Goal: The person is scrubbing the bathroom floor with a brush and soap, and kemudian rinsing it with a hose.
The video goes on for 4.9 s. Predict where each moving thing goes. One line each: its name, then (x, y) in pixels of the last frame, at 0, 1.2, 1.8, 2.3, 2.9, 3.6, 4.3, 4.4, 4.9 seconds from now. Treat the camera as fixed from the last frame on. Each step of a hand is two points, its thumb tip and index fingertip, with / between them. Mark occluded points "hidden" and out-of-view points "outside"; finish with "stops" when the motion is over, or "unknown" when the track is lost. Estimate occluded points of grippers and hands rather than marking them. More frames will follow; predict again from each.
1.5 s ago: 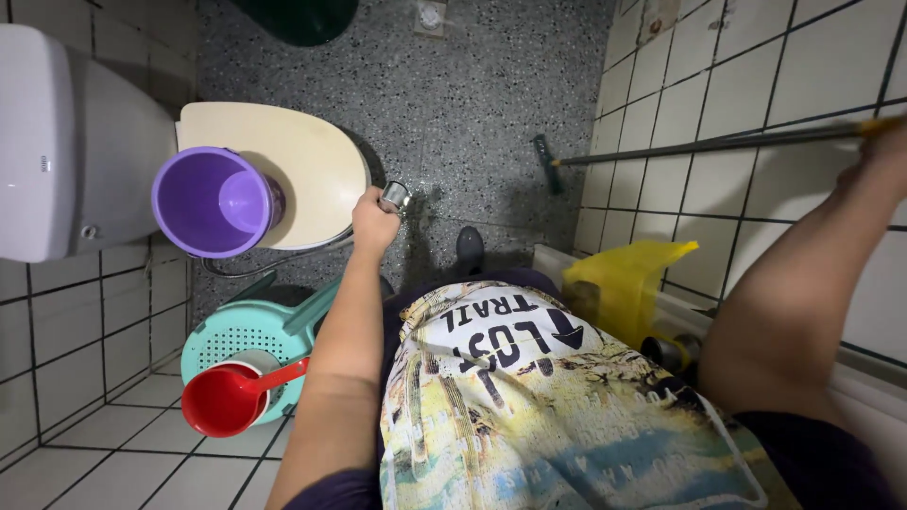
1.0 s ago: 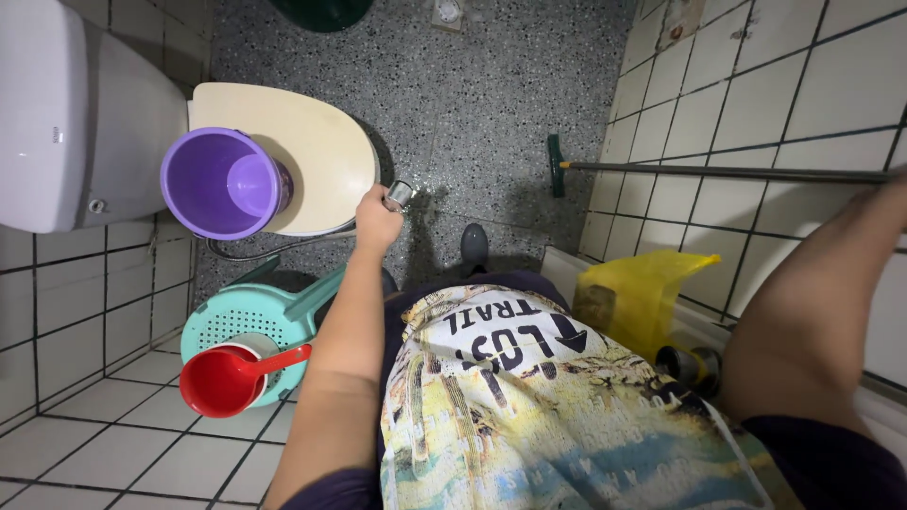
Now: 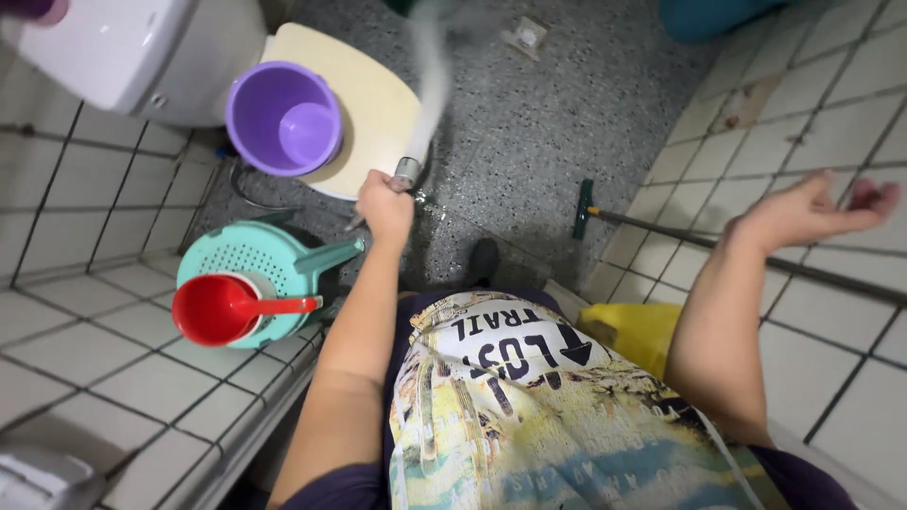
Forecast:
chrome bidet sprayer with hose: (402, 177) outside outside outside hidden hidden hidden hidden hidden
left hand: (390, 184)/(390, 185) outside outside outside outside outside (171, 4)/outside (260, 34)/(271, 29) outside
right hand: (829, 181)/(902, 191) (255, 210)/(262, 199) (265, 200)/(269, 190) (252, 191)/(260, 179) (378, 44)/(377, 39) outside outside outside outside

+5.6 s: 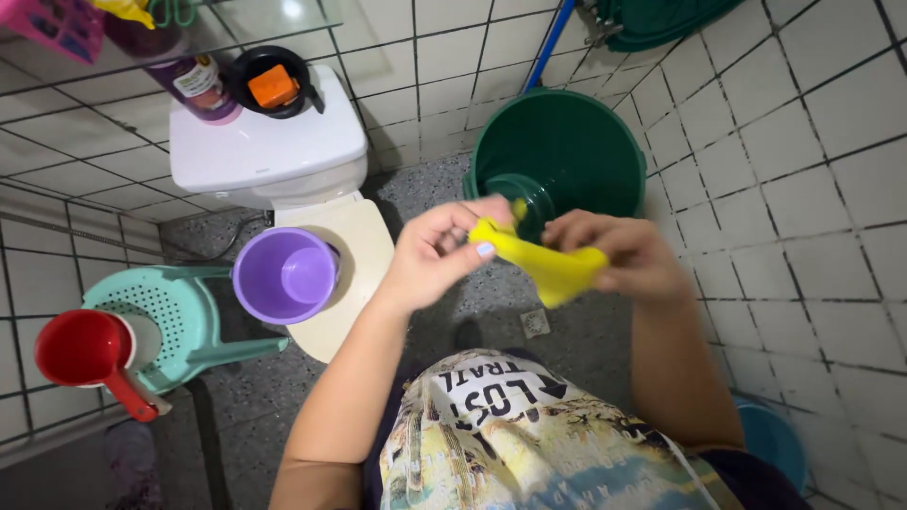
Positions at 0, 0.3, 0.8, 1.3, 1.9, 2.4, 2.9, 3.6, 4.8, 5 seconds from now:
yellow cleaning cloth: (546, 262) (547, 246) (506, 206) (449, 142) (474, 94) (533, 117) (549, 133) (542, 140) (540, 98) (533, 99)
yellow Surf detergent sachet: (125, 10) (125, 10) (125, 10) outside outside (495, 49) (547, 55) (564, 61) (378, 34) outside
left hand: (489, 250)/(483, 237) (529, 198)/(521, 185) (374, 147)/(369, 144) (156, 12)/outside (286, 14)/outside (439, 81)/(450, 72) (513, 46)/(524, 32) (547, 38)/(566, 15) (368, 84)/(355, 70) (237, 45)/(216, 38)
right hand: (595, 278)/(583, 274) (600, 192)/(541, 176) (547, 165)/(486, 161) (501, 107)/(435, 105) (526, 57)/(452, 56) (564, 54)/(494, 46) (572, 71)/(514, 61) (558, 78)/(510, 71) (566, 73)/(524, 59) (565, 75)/(523, 58)

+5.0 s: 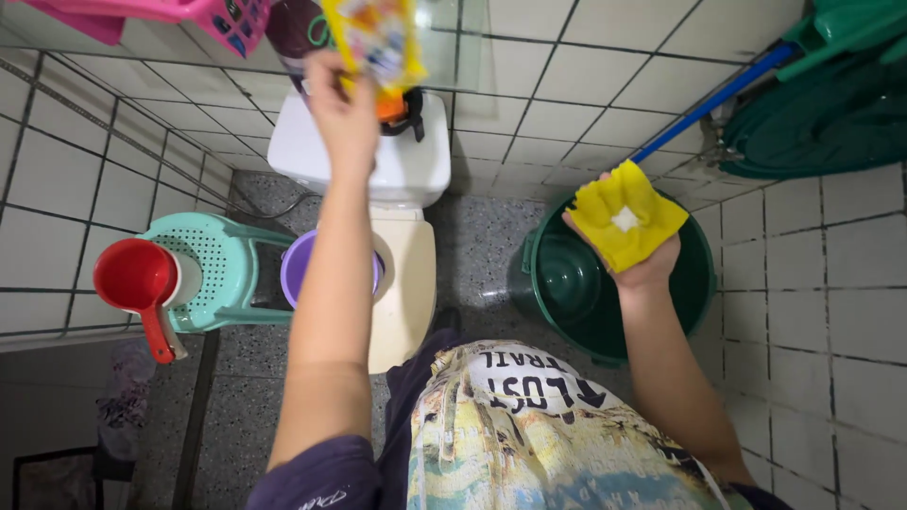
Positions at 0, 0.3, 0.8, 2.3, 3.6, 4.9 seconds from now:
yellow cleaning cloth: (626, 215) (614, 224) (622, 235) (700, 283) (690, 292) (632, 286)
yellow Surf detergent sachet: (374, 35) outside outside (336, 9) stops
left hand: (367, 75)/(353, 65) outside (288, 3)/outside (664, 281)/(664, 260) (642, 290)/(639, 291) (617, 240)/(647, 255)
right hand: (666, 200)/(630, 170) (651, 207)/(614, 179) (669, 221)/(631, 201) (731, 269)/(702, 238) (737, 284)/(712, 249) (655, 298)/(643, 276)

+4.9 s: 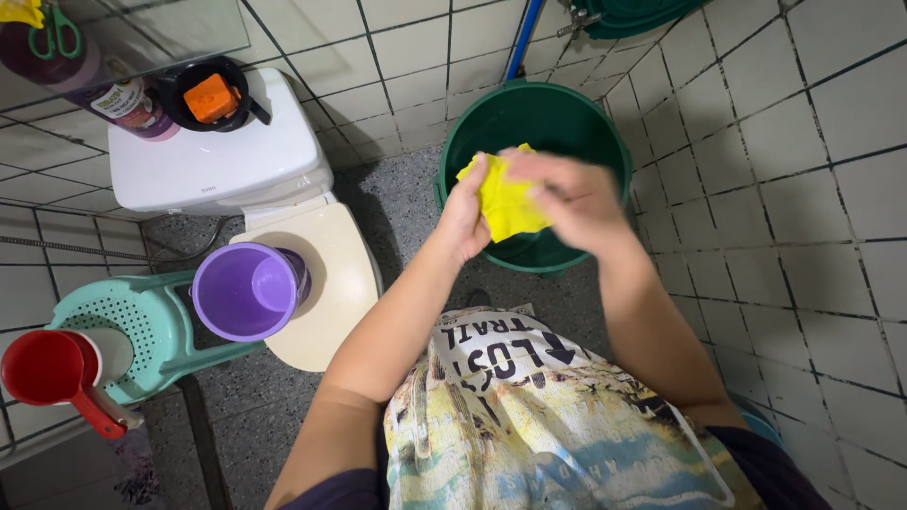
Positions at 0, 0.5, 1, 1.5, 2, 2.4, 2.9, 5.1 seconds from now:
yellow cleaning cloth: (506, 195) (549, 189) (564, 162) (584, 164) (596, 152) (571, 184) (586, 184) (643, 7)
left hand: (480, 154)/(517, 158) (535, 194)/(536, 169) (565, 177)/(538, 141) (591, 158)/(561, 121) (592, 158)/(559, 126) (573, 153)/(543, 130) (549, 146)/(570, 147) outside
right hand: (526, 199)/(504, 183) (564, 166)/(531, 151) (570, 167)/(539, 146) (590, 157)/(560, 127) (598, 165)/(565, 133) (583, 167)/(556, 137) (620, 166)/(571, 146) outside

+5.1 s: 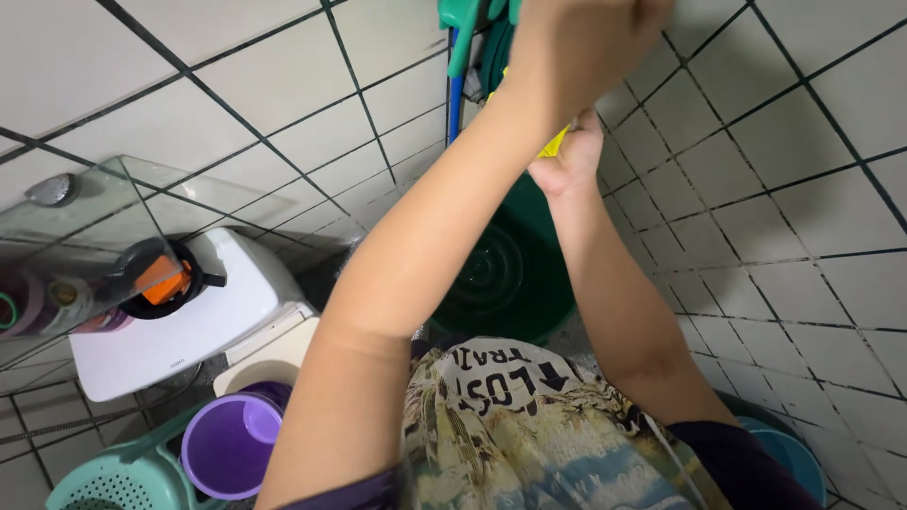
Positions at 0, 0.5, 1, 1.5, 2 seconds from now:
yellow cleaning cloth: (553, 140) (560, 184) (569, 185) (566, 195) (583, 225)
left hand: outside/(615, 26) (486, 188)/(478, 159) (496, 232)/(495, 222) (498, 144)/(489, 125) (536, 51)/(526, 29)
right hand: (575, 92)/(547, 75) (578, 148)/(554, 158) (568, 177)/(564, 175) (578, 183)/(567, 172) (630, 217)/(595, 200)

